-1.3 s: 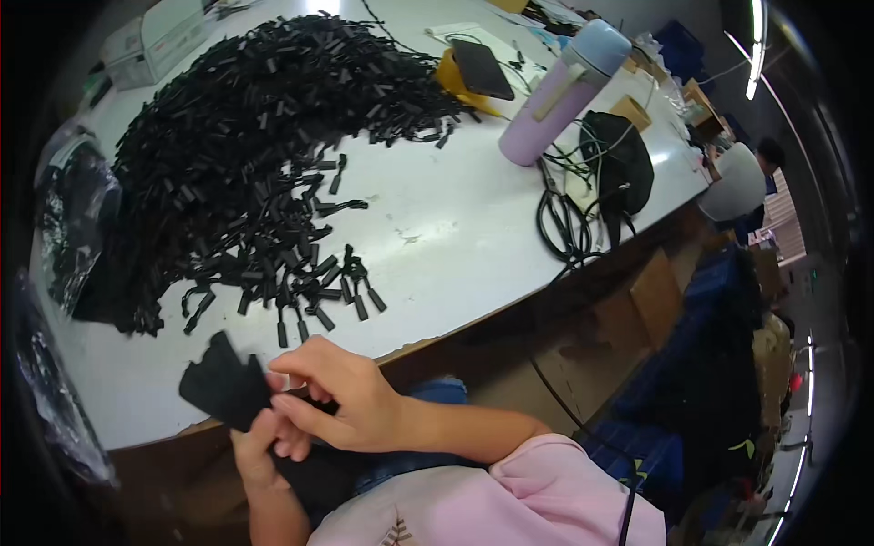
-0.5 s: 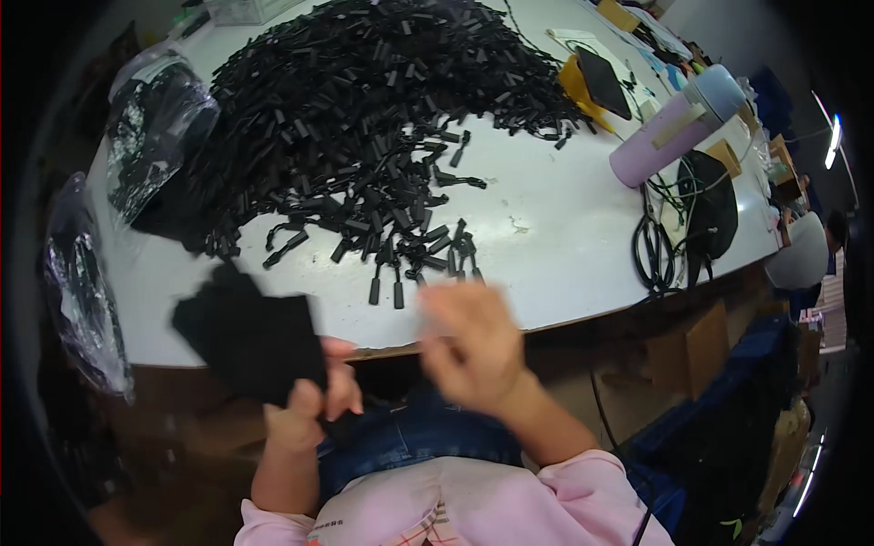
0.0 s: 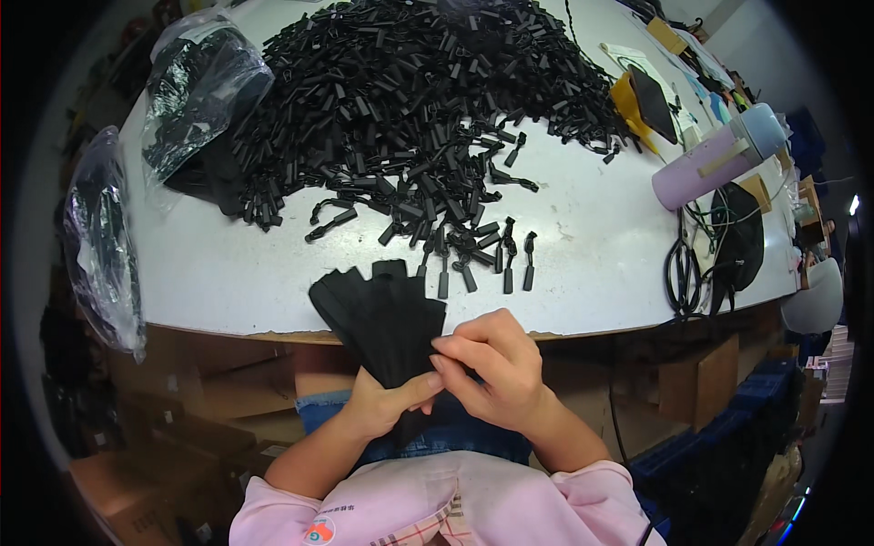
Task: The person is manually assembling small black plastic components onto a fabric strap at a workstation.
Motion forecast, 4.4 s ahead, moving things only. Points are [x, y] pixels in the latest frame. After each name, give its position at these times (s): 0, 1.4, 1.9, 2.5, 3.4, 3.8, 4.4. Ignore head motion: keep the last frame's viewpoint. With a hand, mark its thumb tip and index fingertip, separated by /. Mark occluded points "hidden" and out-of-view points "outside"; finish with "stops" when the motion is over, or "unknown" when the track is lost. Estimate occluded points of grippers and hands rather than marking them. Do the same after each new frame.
bundle of black fabric zipper strips: [392, 341] [369, 347] [382, 361] [362, 349] [367, 344] [368, 350] [343, 336]
black zipper slider with pull tab: [529, 268] hidden hidden [432, 340] [435, 351] [436, 357] hidden
left hand: [439, 377]/[439, 371] [426, 358]/[418, 333] [440, 370]/[440, 335] [425, 362]/[420, 336] [426, 364]/[428, 335] [426, 370]/[428, 340] [408, 350]/[407, 332]
right hand: [446, 353]/[446, 342] [509, 286]/[512, 282] [459, 363]/[450, 353] [450, 354]/[453, 329] [443, 360]/[443, 355] [444, 365]/[440, 363] [425, 400]/[420, 383]

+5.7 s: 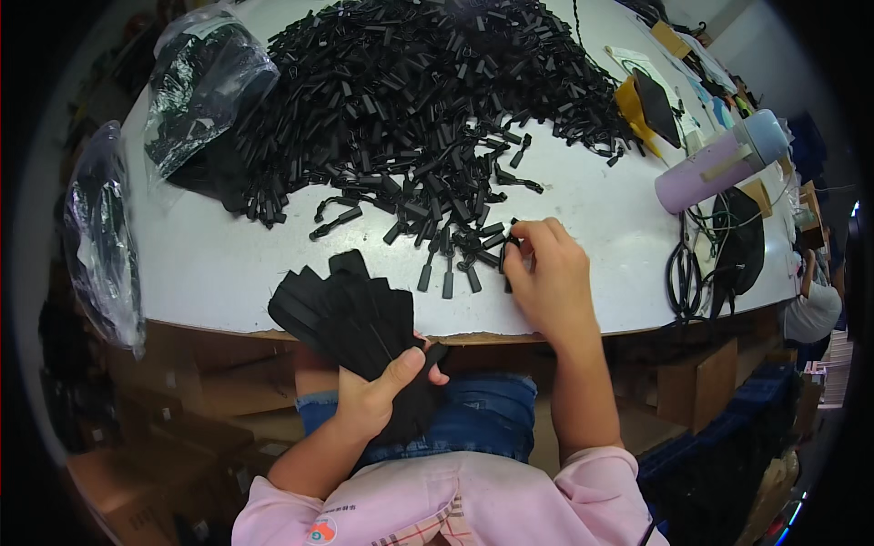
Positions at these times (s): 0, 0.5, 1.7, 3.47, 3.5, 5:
bundle of black fabric zipper strips: [366, 334] [381, 344] [372, 343] [377, 427] [364, 421] [365, 350]
black zipper slider with pull tab: [509, 268] [460, 321] [443, 352] hidden hidden hidden
black zipper slider with pull tab: hidden [498, 228] [498, 228] [498, 228] [498, 228] [440, 343]
left hand: [419, 354]/[414, 337] [438, 359]/[432, 327] [434, 367]/[433, 335] [432, 375]/[429, 365] [429, 372]/[427, 361] [431, 358]/[424, 335]
right hand: [512, 255]/[518, 243] [473, 330]/[477, 317] [451, 361]/[455, 356] [442, 364]/[438, 363] [441, 361]/[436, 361] [447, 357]/[449, 348]

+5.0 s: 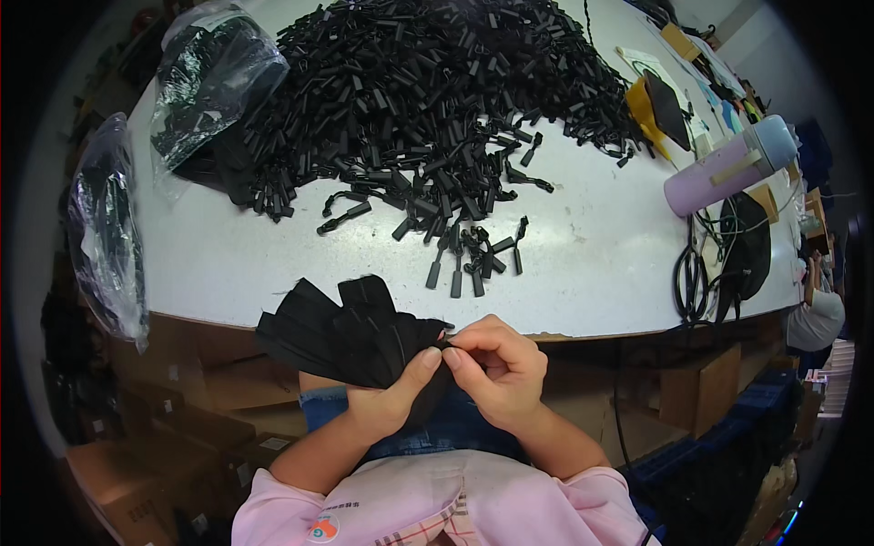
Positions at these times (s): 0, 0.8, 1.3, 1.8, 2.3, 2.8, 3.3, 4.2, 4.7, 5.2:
bundle of black fabric zipper strips: [369, 347] [376, 348] [367, 360] [357, 328] [366, 338] [371, 331] [393, 329] [370, 350] stops
black zipper slider with pull tab: hidden hidden hidden hidden hidden hidden [455, 355] [455, 354] [432, 327] [446, 359]
left hand: [434, 356]/[429, 333] [435, 358]/[438, 334] [431, 371]/[435, 348] [420, 353]/[411, 334] [434, 383]/[425, 349] [423, 351]/[421, 339] [439, 362]/[431, 338] stops
right hand: [451, 355]/[453, 346] [450, 360]/[451, 355] [447, 371]/[446, 365] [433, 404]/[440, 389] [451, 379]/[452, 369] [476, 265]/[485, 260] [472, 351]/[461, 338] [458, 364]/[462, 346] [450, 367]/[451, 364] [449, 370]/[450, 363]

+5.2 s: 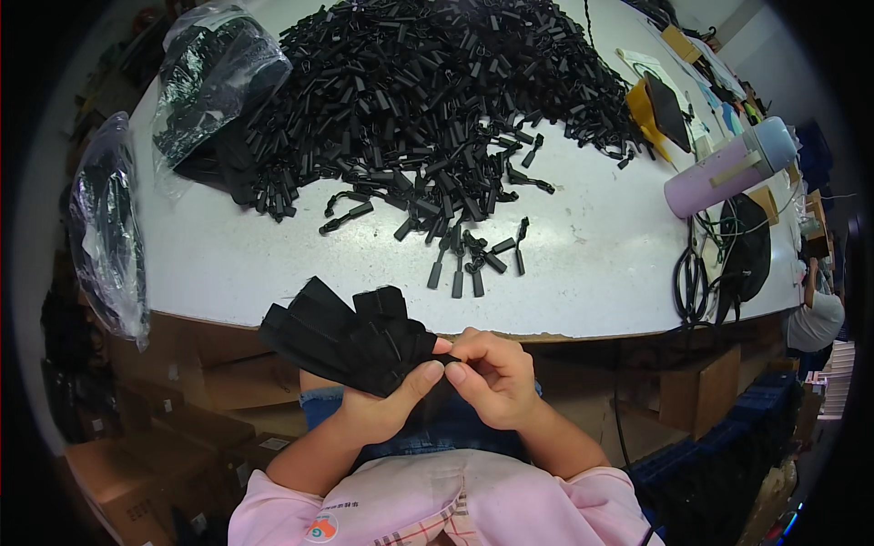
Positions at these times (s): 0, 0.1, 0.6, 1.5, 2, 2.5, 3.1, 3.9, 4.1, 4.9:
bundle of black fabric zipper strips: [369, 352] [369, 353] [374, 333] [384, 353] [389, 335] [371, 354] [401, 318] [394, 331] [378, 330] [357, 425]
black zipper slider with pull tab: [447, 359] [446, 360] [447, 354] [444, 333] [448, 330] [450, 368] hidden hidden hidden hidden
left hand: [437, 368]/[441, 340] [439, 372]/[445, 343] [436, 365]/[434, 352] [449, 375]/[444, 355] [445, 370]/[437, 351] [447, 378]/[432, 362] [437, 388]/[440, 335] [449, 376]/[437, 355] [444, 365]/[438, 347] [429, 370]/[426, 360]
right hand: [450, 370]/[450, 364] [450, 371]/[451, 365] [452, 370]/[452, 361] [456, 371]/[460, 354] [453, 363]/[459, 353] [455, 376]/[458, 360] [423, 384]/[418, 355] [447, 368]/[458, 356] [448, 361]/[458, 352] [434, 358]/[426, 360]

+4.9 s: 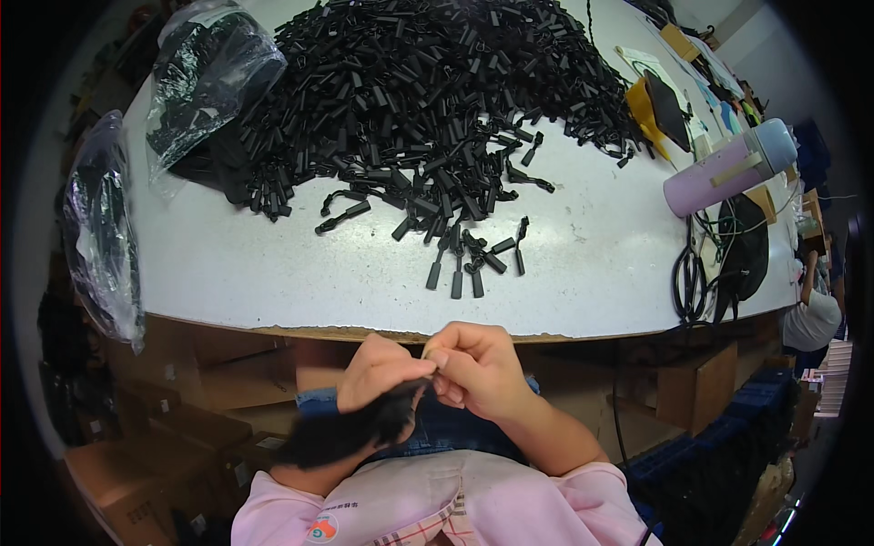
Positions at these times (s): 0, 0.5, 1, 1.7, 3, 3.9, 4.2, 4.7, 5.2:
bundle of black fabric zipper strips: [358, 427] [362, 329] [368, 343] [375, 336] [364, 341] [356, 338] [368, 423] [374, 330] [380, 332]
black zipper slider with pull tab: [477, 278] [462, 317] [447, 356] [446, 342] [444, 358] hidden hidden hidden hidden
black zipper slider with pull tab: [501, 247] [501, 247] [501, 247] [501, 247] [501, 247] [501, 247] [501, 247] [519, 242] [465, 313]
left hand: [429, 371]/[427, 361] [423, 349]/[416, 335] [435, 363]/[433, 346] [434, 367]/[429, 338] [431, 366]/[434, 349] [429, 372]/[420, 351] [440, 387]/[442, 377] [428, 358]/[428, 344] [443, 361]/[439, 339]
right hand: [434, 359]/[426, 361] [488, 253]/[478, 237] [467, 351]/[454, 345] [459, 337]/[455, 328] [447, 370]/[450, 360] [441, 370]/[444, 363] [446, 363]/[444, 364] [506, 284]/[513, 279] [470, 344]/[462, 323]

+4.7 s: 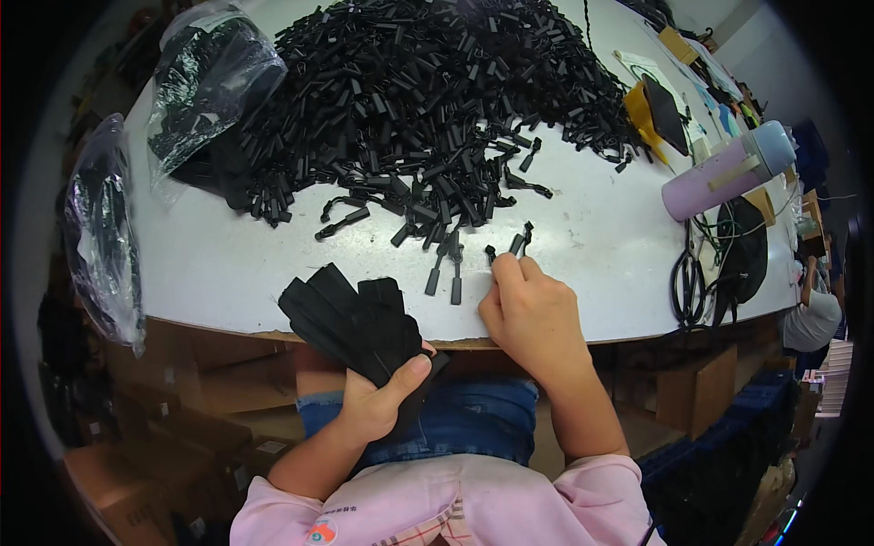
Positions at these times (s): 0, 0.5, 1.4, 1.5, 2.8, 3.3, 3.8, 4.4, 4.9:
bundle of black fabric zipper strips: [371, 336] [377, 337] [354, 345] [355, 344] [355, 353] [338, 326] [354, 349] [364, 337] [382, 327]
black zipper slider with pull tab: [515, 247] [458, 320] [433, 347] [434, 347] [424, 338] hidden hidden hidden hidden
black zipper slider with pull tab: [494, 272] [494, 272] [494, 272] [494, 272] [494, 272] [494, 272] [494, 272] [483, 240] [490, 256]
left hand: [425, 363]/[425, 349] [439, 367]/[436, 344] [425, 364]/[414, 336] [424, 363]/[414, 337] [431, 378]/[423, 356] [401, 353]/[402, 347] [420, 402]/[410, 372] [407, 367]/[408, 355] [429, 356]/[427, 344]
right hand: [502, 289]/[509, 284] [466, 350]/[459, 329] [441, 359]/[446, 349] [441, 359]/[446, 349] [442, 372]/[439, 371] [427, 408]/[439, 396] [430, 399]/[430, 389] [482, 254]/[485, 236] [501, 249]/[506, 241]

